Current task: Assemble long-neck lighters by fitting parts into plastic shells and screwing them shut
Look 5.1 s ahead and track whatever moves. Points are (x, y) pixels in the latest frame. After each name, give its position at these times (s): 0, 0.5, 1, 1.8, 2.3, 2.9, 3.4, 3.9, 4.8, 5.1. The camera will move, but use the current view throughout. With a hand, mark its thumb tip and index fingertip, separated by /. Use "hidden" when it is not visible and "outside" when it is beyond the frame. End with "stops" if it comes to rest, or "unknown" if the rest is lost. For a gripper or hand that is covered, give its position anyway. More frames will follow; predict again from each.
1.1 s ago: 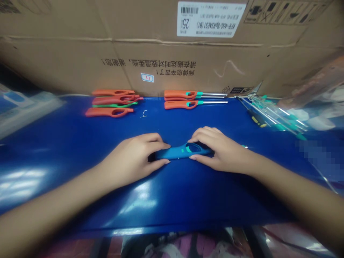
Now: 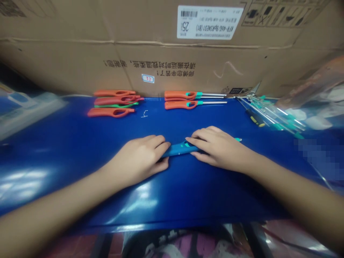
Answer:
blue plastic shell cover: (180, 148) (181, 147) (182, 148) (193, 131) stops
teal nozzle collar: (238, 140) hidden hidden hidden hidden hidden hidden hidden (229, 139) (230, 140)
left hand: (166, 157)/(169, 147) (171, 154)/(173, 148) (172, 157)/(174, 146) (169, 157)/(173, 135) (171, 159)/(186, 156) stops
right hand: (193, 154)/(186, 141) (195, 153)/(190, 148) (195, 154)/(195, 150) (207, 129)/(209, 131) (197, 157)/(192, 158) (198, 154)/(193, 155) (198, 155)/(194, 155) (197, 153)/(192, 158) (196, 155)/(198, 164) (196, 156)/(197, 165)

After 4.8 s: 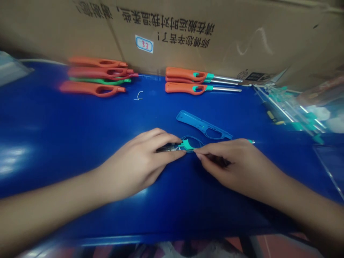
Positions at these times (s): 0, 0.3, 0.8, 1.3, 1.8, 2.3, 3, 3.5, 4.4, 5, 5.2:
blue long-neck lighter body: (180, 147) (180, 146) (183, 147) (182, 151) (184, 152) (181, 149) (179, 148) (182, 147) (179, 136) (182, 141) (188, 150)
blue plastic shell cover: (201, 125) (201, 125) (201, 125) (203, 118) (189, 136) (182, 145) (179, 145) (182, 144) (179, 133) (182, 138) (188, 147)
teal nozzle collar: (250, 142) (251, 142) hidden hidden hidden (261, 147) (256, 146) (269, 144) hidden hidden (284, 141)
left hand: (170, 158)/(188, 153) (169, 158)/(188, 153) (172, 157)/(185, 149) (165, 137)/(174, 127) (170, 148)/(179, 132) (167, 156)/(172, 145) (162, 156)/(164, 145) (170, 157)/(169, 150) (162, 143)/(163, 136) (165, 150)/(167, 139) (170, 163)/(169, 153)
right hand: (202, 155)/(203, 167) (202, 157)/(201, 168) (214, 132)/(212, 132) (213, 130)/(214, 132) (212, 127)/(207, 131) (195, 155)/(190, 137) (191, 154)/(187, 137) (199, 151)/(195, 144) (211, 137)/(210, 136) (204, 145)/(203, 139) (206, 149)/(206, 149)

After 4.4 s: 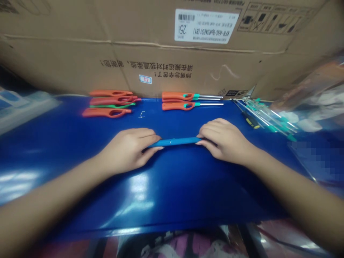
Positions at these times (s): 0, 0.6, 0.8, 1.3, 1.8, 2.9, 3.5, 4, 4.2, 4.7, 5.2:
blue long-neck lighter body: (174, 143) (177, 146) (181, 152) (180, 152) (181, 152) (173, 152) (160, 133) (158, 132) (161, 137) (167, 144) (170, 152)
blue plastic shell cover: (174, 140) (177, 144) (182, 150) (181, 150) (182, 150) (174, 150) (160, 131) (158, 130) (161, 136) (167, 142) (170, 150)
teal nozzle collar: hidden hidden (244, 138) (254, 141) (251, 149) hidden (215, 125) (214, 131) (210, 137) (195, 141) (193, 148)
left hand: (161, 148)/(162, 144) (163, 153)/(165, 145) (167, 161)/(167, 156) (178, 162)/(180, 150) (172, 157)/(175, 149) (168, 158)/(173, 150) (153, 138)/(160, 129) (149, 134)/(164, 125) (151, 138)/(168, 130) (162, 149)/(171, 137) (166, 158)/(170, 150)
right hand: (198, 141)/(199, 141) (193, 147)/(194, 143) (194, 150)/(196, 151) (188, 161)/(181, 145) (190, 158)/(187, 150) (190, 156)/(185, 146) (213, 127)/(211, 129) (213, 132)/(211, 134) (207, 142)/(205, 143) (198, 147)/(195, 141) (191, 151)/(192, 149)

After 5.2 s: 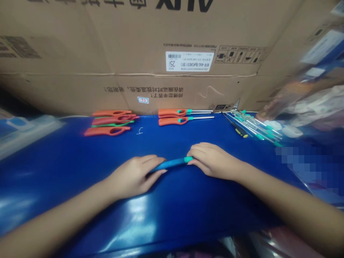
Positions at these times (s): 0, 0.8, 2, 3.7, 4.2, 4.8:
blue long-neck lighter body: (168, 165) (171, 173) (172, 164) (181, 157) (183, 159) (181, 162)
blue plastic shell cover: (168, 163) (171, 172) (172, 162) (181, 156) (183, 158) (181, 161)
teal nozzle collar: (189, 160) (190, 168) hidden (206, 154) (206, 154) hidden
black and yellow screwdriver: (240, 131) (240, 131) (240, 131) hidden (209, 127) (159, 126)
left hand: (163, 171)/(168, 164) (166, 181)/(168, 170) (169, 171)/(175, 161) (168, 163)/(171, 152) (167, 167)/(175, 156) (166, 172)/(174, 159)
right hand: (187, 163)/(188, 161) (191, 169)/(194, 174) (188, 163)/(182, 160) unknown

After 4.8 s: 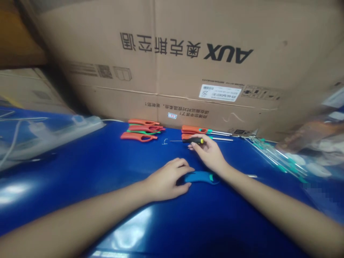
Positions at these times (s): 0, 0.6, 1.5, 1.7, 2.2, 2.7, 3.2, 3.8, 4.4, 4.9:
black and yellow screwdriver: (193, 140) (190, 139) (196, 140) (197, 139) (198, 139) (215, 136) (223, 154) (225, 155) (228, 154) (232, 157)
small silver screw: hidden hidden (166, 139) (166, 139) (166, 139) (178, 143) (188, 164) (191, 166) (192, 168) (192, 173)
left hand: (190, 184)/(198, 173) (181, 161)/(183, 154) (170, 152)/(171, 142) (170, 152)/(170, 142) (170, 152)/(171, 143) (180, 152)/(180, 146) (193, 169)/(193, 165) (192, 171)/(193, 170) (194, 172)/(194, 173) (195, 175)/(195, 177)
right hand: (191, 143)/(192, 138) (188, 140)/(190, 136) (193, 140)/(194, 136) (195, 139)/(195, 135) (195, 139)/(195, 136) (222, 131)/(220, 130) (230, 147)/(227, 146) (233, 147)/(228, 147) (234, 147)/(232, 147) (236, 150)/(236, 148)

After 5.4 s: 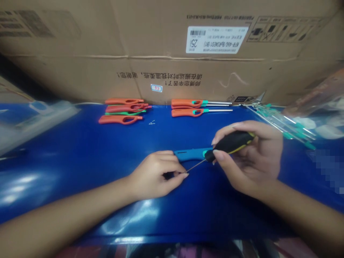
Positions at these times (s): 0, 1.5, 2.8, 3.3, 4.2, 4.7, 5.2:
blue long-neck lighter body: (198, 154) (199, 155) (213, 157) stops
blue plastic shell cover: (198, 153) (199, 154) (213, 156) stops
black and yellow screwdriver: (230, 144) (258, 110) (244, 132) (236, 134) (234, 135) (234, 137) (235, 131)
small silver screw: (186, 172) (200, 147) (206, 161) (202, 161) (202, 161) (204, 161) (207, 161)
left hand: (187, 175)/(189, 178) (182, 164)/(188, 142) (206, 168)/(210, 154) stops
right hand: (215, 153)/(236, 129) (235, 122)/(267, 80) (222, 145)/(270, 116) (216, 149)/(253, 120) (210, 156)/(250, 119) (209, 155)/(247, 121) (220, 143)/(239, 108)

